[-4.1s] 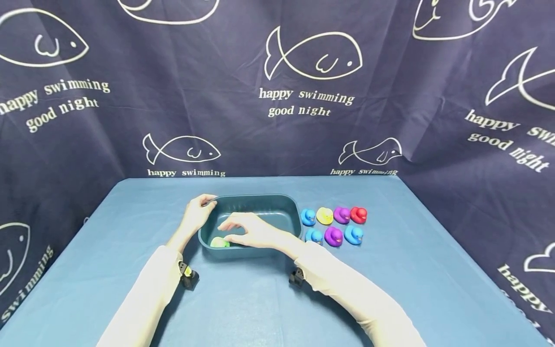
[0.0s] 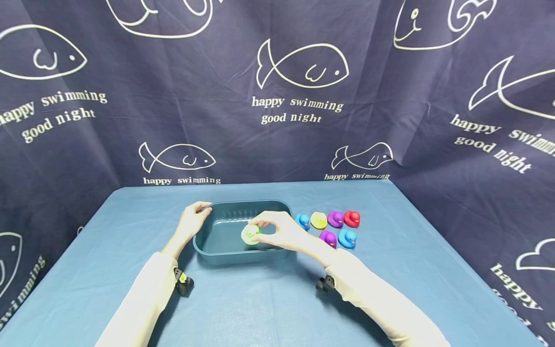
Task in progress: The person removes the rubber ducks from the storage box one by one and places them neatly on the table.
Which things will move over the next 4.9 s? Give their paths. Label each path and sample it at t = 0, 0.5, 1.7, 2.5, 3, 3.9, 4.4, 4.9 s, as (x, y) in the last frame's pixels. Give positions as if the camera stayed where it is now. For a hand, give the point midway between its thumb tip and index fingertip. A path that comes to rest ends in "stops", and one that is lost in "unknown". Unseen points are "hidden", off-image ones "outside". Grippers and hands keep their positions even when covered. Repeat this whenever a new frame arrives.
light green rubber duck: (251, 234) (266, 234) (297, 225) (320, 223) (338, 224) (360, 226) (362, 232) (364, 236)
right hand: (255, 233) (271, 234) (304, 225) (326, 223) (346, 223) (367, 224) (371, 230) (372, 234)

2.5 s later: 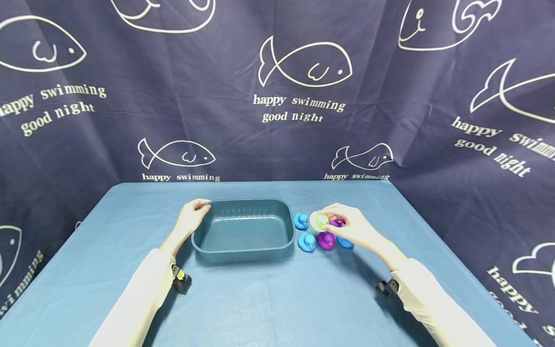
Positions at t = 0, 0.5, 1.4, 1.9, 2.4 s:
light green rubber duck: (320, 223) (338, 223) (360, 226) (362, 232) (363, 236)
right hand: (326, 222) (345, 223) (367, 225) (370, 230) (371, 234)

